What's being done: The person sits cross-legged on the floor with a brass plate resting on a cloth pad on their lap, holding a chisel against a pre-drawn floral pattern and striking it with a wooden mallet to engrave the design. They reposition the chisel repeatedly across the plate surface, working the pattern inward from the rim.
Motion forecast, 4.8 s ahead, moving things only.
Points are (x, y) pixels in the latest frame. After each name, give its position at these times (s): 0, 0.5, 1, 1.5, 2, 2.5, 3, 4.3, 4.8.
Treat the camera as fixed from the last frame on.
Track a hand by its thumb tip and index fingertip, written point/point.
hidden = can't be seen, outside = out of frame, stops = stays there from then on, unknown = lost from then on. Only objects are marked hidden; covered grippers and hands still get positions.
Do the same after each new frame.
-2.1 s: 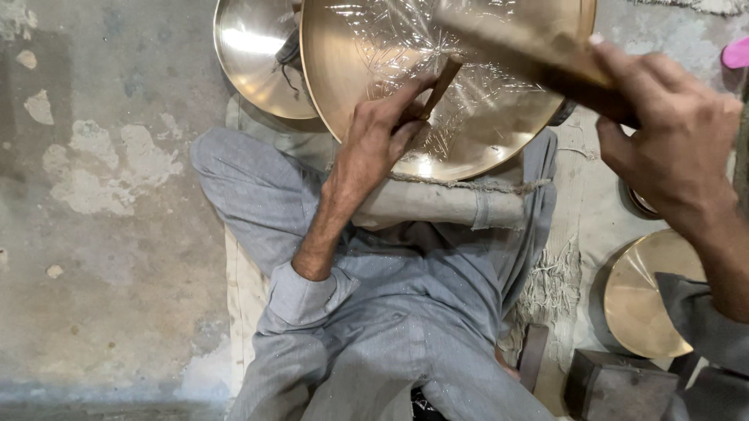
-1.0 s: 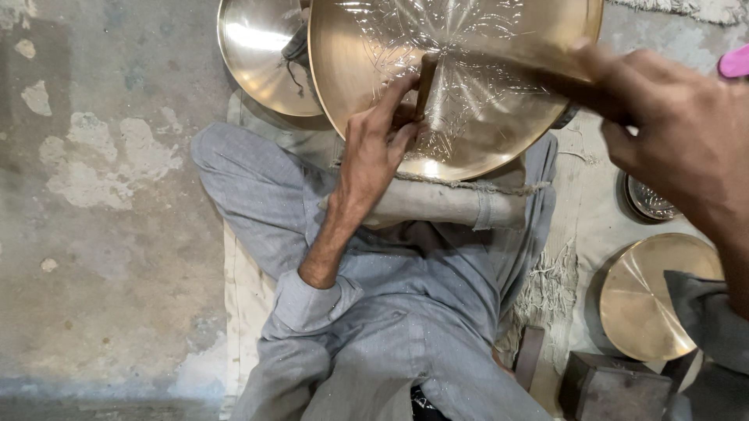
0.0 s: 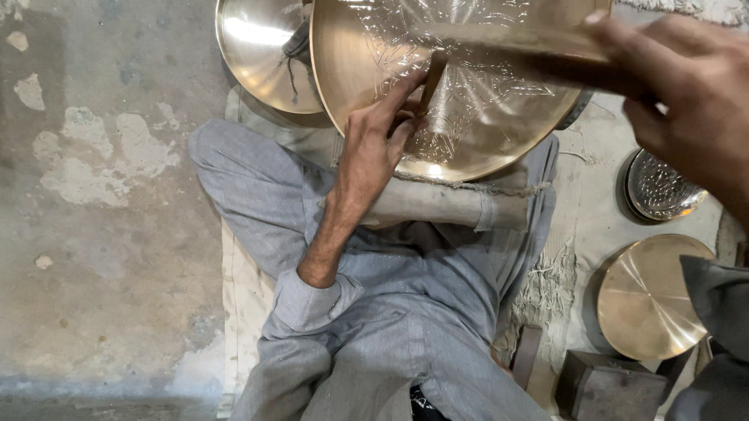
small metal chisel: (431, 84) (406, 84) (388, 93) (388, 96) (440, 88) (435, 85) (430, 85) (413, 88) (381, 98)
wooden stick mallet: (550, 61) (555, 45) (533, 14) (539, 19) (529, 60) (605, 61) (607, 55) (548, 51) (457, 44)
left hand: (417, 122)/(421, 74) (414, 116)/(399, 74) (414, 116)/(383, 86) (413, 121)/(371, 80) (425, 124)/(435, 76) (420, 122)/(429, 75) (415, 124)/(422, 75) (407, 124)/(403, 76) (403, 125)/(374, 90)
right hand: (625, 87)/(605, 19) (603, 63)/(582, 23) (570, 54)/outside (564, 51)/outside (620, 105)/(597, 40) (605, 111)/(608, 40) (598, 100)/(608, 29) (609, 94)/(590, 25) (566, 54)/(529, 6)

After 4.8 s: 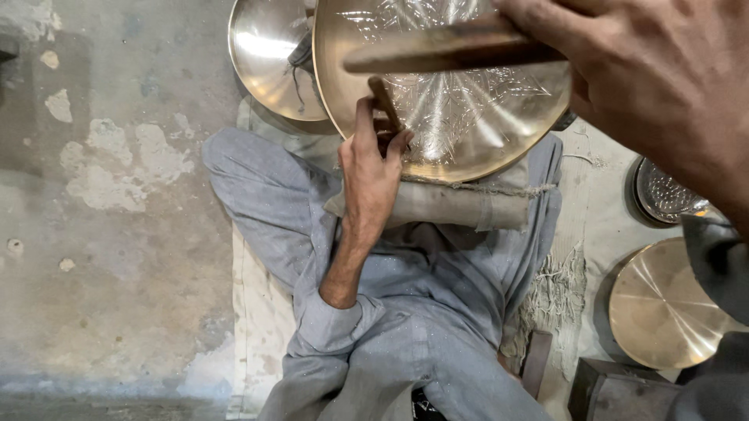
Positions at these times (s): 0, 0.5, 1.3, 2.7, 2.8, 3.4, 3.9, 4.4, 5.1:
small metal chisel: (386, 105) (379, 121) (380, 121) (420, 100) (426, 100) (458, 122) (408, 101) (417, 103) (448, 115)
wooden stick mallet: (456, 50) (442, 67) (429, 25) (496, 61) (568, 54) (542, 134) (535, 96) (546, 50) (568, 115)
left hand: (408, 131)/(378, 97) (411, 135)/(357, 102) (404, 133)/(365, 101) (416, 132)/(413, 89) (419, 133)/(419, 91) (434, 146)/(454, 110) (418, 133)/(401, 84) (415, 138)/(409, 91) (429, 150)/(443, 99)
right hand: (564, 57)/(526, 12) (554, 59)/(501, 13) (553, 56)/(538, 13) (598, 82)/(577, 23) (595, 92)/(580, 32) (585, 186)/(594, 144) (587, 145)/(597, 94) (586, 102)/(566, 30) (585, 161)/(593, 101)

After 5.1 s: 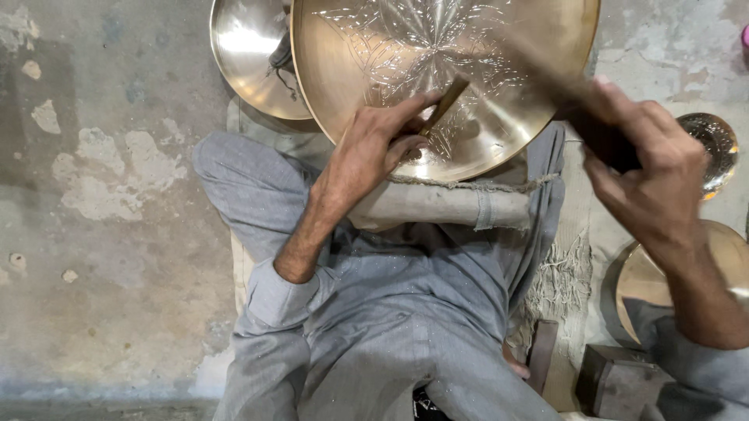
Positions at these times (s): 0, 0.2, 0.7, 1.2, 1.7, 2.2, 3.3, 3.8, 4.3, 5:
small metal chisel: (444, 105) (450, 109) (452, 114) (447, 110) (412, 98) (400, 100) (411, 101) (427, 108) (421, 88) (307, 142)
wooden stick mallet: (570, 99) (545, 108) (564, 115) (581, 105) (571, 59) (504, 51) (549, 84) (572, 91) (537, 119) (615, 215)
left hand: (426, 143)/(438, 89) (425, 147)/(438, 96) (430, 153)/(445, 101) (424, 145)/(437, 105) (417, 137)/(401, 82) (410, 137)/(383, 84) (407, 142)/(404, 91) (414, 143)/(424, 94) (407, 132)/(413, 88) (325, 135)/(315, 151)
right hand: (589, 147)/(596, 84) (588, 158)/(599, 95) (586, 166)/(598, 103) (582, 171)/(593, 106) (597, 115)/(612, 45) (592, 70)/(566, 16) (557, 155)/(583, 101) (567, 149)/(595, 83) (590, 177)/(592, 117) (516, 213)/(535, 211)

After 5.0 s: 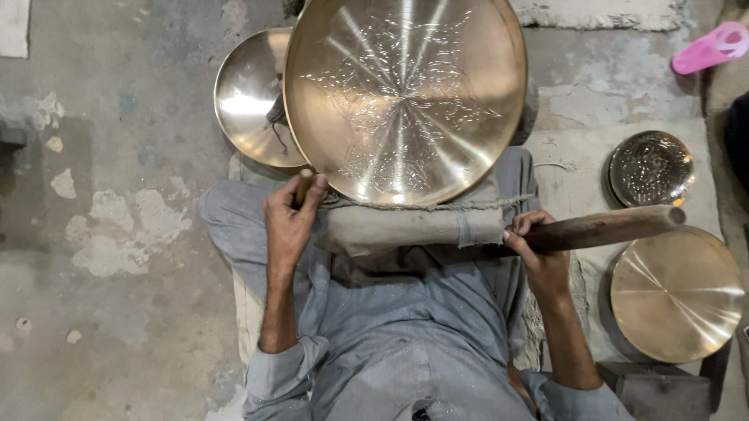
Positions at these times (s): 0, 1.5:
wooden stick mallet: (597, 229) (577, 247)

